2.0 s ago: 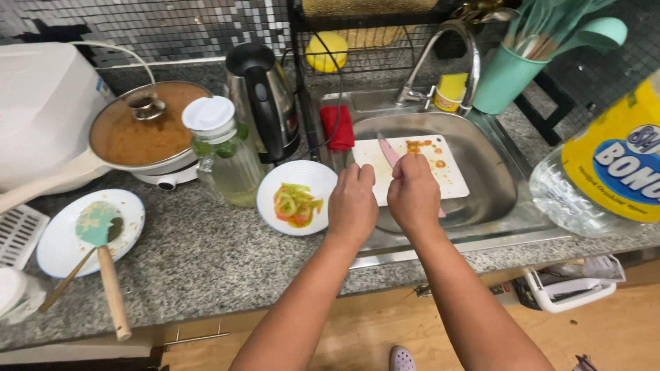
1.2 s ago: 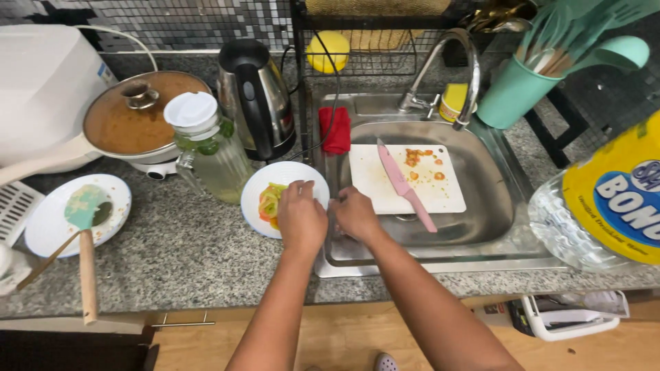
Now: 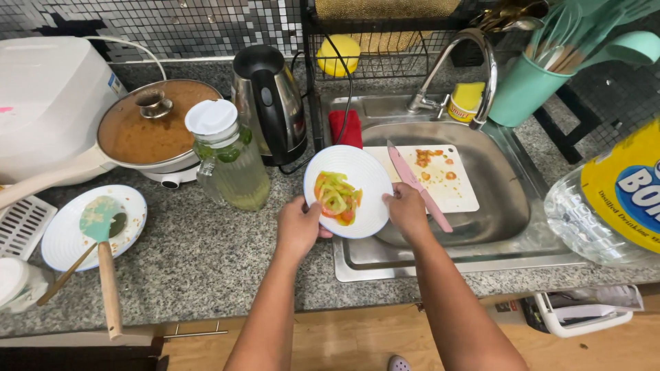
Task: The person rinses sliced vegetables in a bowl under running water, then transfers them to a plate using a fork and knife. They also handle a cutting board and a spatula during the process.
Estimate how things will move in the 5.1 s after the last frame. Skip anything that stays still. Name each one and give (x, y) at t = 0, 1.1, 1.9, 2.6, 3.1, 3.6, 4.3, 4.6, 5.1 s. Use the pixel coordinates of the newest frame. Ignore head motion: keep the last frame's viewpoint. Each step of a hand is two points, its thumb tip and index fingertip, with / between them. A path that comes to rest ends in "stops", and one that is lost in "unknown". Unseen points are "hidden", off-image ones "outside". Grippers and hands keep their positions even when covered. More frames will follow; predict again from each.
white bowl of sliced vegetables: (348, 191) (387, 182) (327, 199) (301, 203) (298, 205) (303, 200) stops
left hand: (318, 203)/(321, 205) (384, 205)/(367, 196) (301, 218)/(308, 217) (273, 219)/(283, 218) (262, 219)/(255, 204) (322, 230)/(323, 209) (452, 194)/(437, 153) (490, 169)/(466, 125) (552, 97)/(528, 23)
right hand: (385, 197)/(388, 192) (377, 193)/(376, 175) (350, 201)/(348, 181) (313, 222)/(313, 196) (315, 221)/(306, 201) (374, 215)/(372, 191) (476, 195)/(483, 158) (499, 182)/(509, 139) (550, 122)/(593, 55)

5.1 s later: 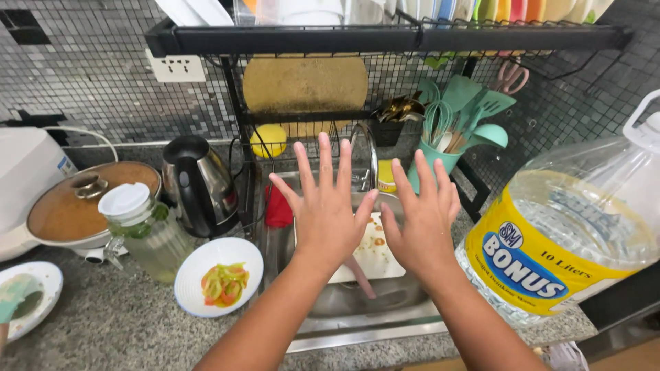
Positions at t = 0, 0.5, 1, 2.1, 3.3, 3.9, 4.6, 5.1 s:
left hand: (375, 193)/(343, 143) (403, 155)/(370, 96) (447, 119)/(414, 49) (531, 14)/outside outside outside outside outside
right hand: (384, 210)/(395, 164) (405, 172)/(421, 120) (458, 132)/(490, 67) (550, 29)/outside outside outside outside outside

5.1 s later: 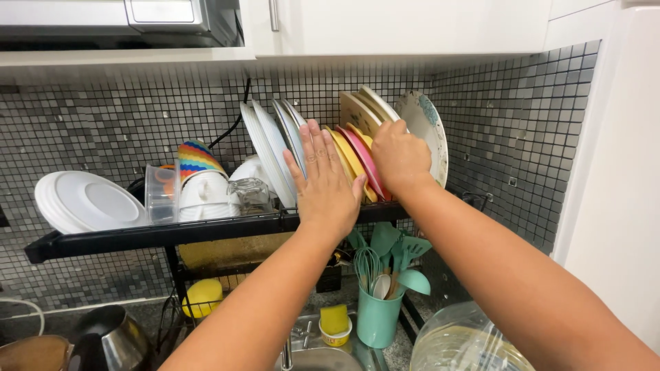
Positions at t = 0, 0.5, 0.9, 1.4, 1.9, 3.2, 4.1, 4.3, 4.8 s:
square white floral plate: (366, 122) (364, 117) (358, 109) (339, 122) (306, 157) (108, 316) outside outside outside
left hand: (364, 175)/(320, 131) (367, 173)/(321, 132) (365, 176)/(329, 132) (348, 180)/(318, 133) (325, 181)/(285, 145) (232, 217)/(212, 186) outside outside outside
right hand: (389, 141)/(394, 137) (388, 122)/(392, 120) (387, 136)/(388, 117) (366, 145)/(371, 138) (341, 188)/(344, 174) (262, 317)/(253, 297) outside outside outside

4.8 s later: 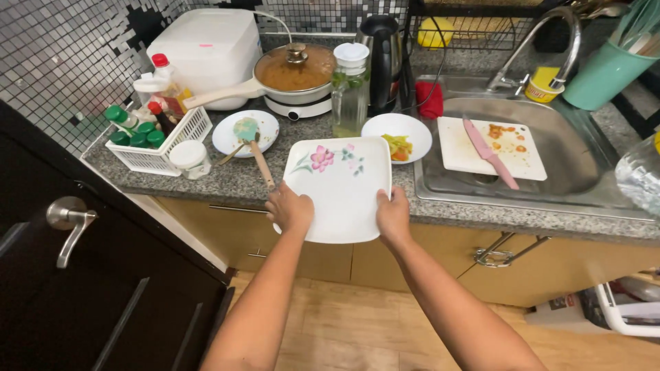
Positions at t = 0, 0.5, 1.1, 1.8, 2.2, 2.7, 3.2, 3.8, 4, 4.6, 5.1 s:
square white floral plate: (336, 190) (321, 190) (323, 183) (318, 182) (325, 179) stops
round white blue-rimmed plate: (245, 133) (245, 133) (245, 133) (245, 133) (245, 133) (245, 133) (245, 133) (237, 136) (239, 137) (238, 139) (231, 158)
teal spatula with wooden handle: (257, 150) (257, 150) (257, 150) (257, 150) (257, 150) (257, 150) (257, 150) (253, 159) (256, 162) (256, 164) (257, 187)
gold spoon: (234, 151) (234, 151) (234, 151) (234, 151) (234, 151) (234, 151) (234, 151) (232, 151) (235, 153) (232, 156) (228, 191)
left hand: (299, 198)/(283, 184) (286, 199)/(280, 192) (299, 191)/(284, 181) (306, 186)/(294, 174) (321, 184)/(311, 161) (331, 178)/(326, 153) (248, 162)/(241, 140) (228, 160)/(222, 143) (232, 161)/(228, 143) (223, 155)/(219, 134) (217, 163)/(201, 142)
right hand: (381, 190)/(380, 191) (366, 191)/(372, 182) (366, 188)/(369, 181) (327, 198)/(331, 186) (333, 184)/(335, 167) (345, 168)/(342, 155) (288, 158)/(286, 157) (270, 161)/(269, 165) (263, 156)/(260, 168) (267, 159)/(259, 167) (261, 177)/(252, 189)

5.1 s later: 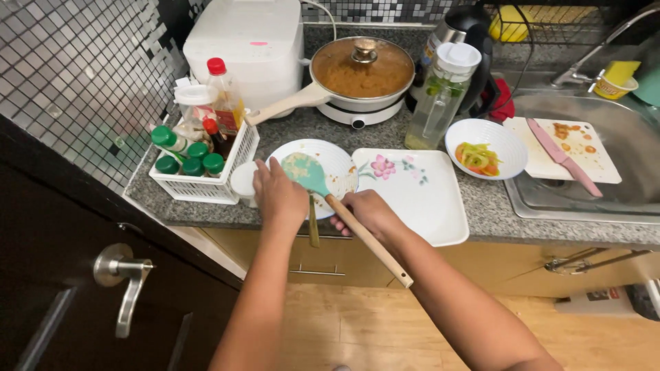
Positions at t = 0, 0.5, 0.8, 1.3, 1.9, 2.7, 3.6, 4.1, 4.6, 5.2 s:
round white blue-rimmed plate: (311, 178) (417, 227) (509, 243) (595, 206) (576, 146) (531, 130) (535, 123) (544, 122) (546, 124) (538, 121)
teal spatula with wooden handle: (342, 211) (451, 267) (545, 289) (624, 255) (593, 184) (541, 162) (546, 154) (554, 151) (557, 154) (550, 152)
gold spoon: (312, 218) (428, 283) (524, 301) (605, 255) (577, 178) (538, 143) (546, 135) hidden hidden (539, 140)
left hand: (293, 184)/(270, 159) (402, 242)/(377, 211) (497, 257)/(473, 223) (581, 210)/(566, 178) (569, 148)/(554, 129) (552, 136)/(544, 114) (553, 139)/(543, 117) (575, 136)/(563, 109) (592, 145)/(584, 117) (620, 134)/(615, 99)
right hand: (344, 199)/(334, 212) (462, 256)/(446, 269) (561, 277)/(543, 290) (649, 244)/(626, 253) (608, 171)/(591, 177) (549, 154)/(537, 156) (557, 144)/(553, 157) (590, 149)/(592, 146) (626, 154)/(625, 155) (647, 141)/(644, 143)

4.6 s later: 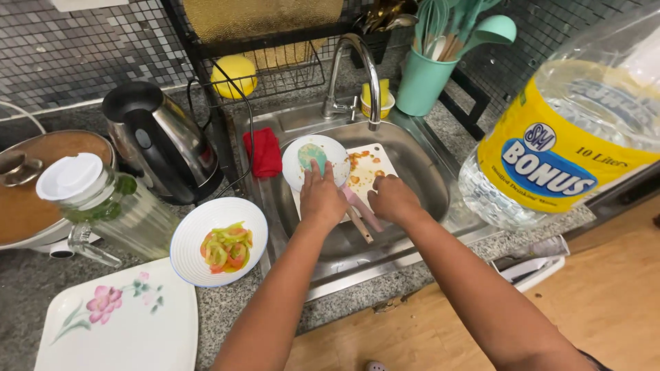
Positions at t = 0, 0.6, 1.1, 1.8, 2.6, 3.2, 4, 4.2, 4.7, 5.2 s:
gold fork: hidden hidden hidden hidden hidden outside (411, 102) (392, 143) (332, 191) (266, 220)
left hand: (339, 191)/(325, 161) (361, 172)/(346, 136) (365, 131)/(346, 81) (368, 97)/(358, 50) (373, 76)/(361, 31) (367, 82)/(359, 39) (363, 131)/(363, 92) (352, 144)/(344, 105) (295, 182)/(278, 152) (226, 224)/(207, 192)
right hand: (371, 193)/(377, 189) (394, 168)/(396, 167) (399, 88)/(399, 82) (397, 19)/(394, 14) (385, 11)/(384, 10) outside (425, 80)/(425, 87) (399, 112)/(398, 118) (321, 172)/(319, 165) (254, 204)/(252, 205)

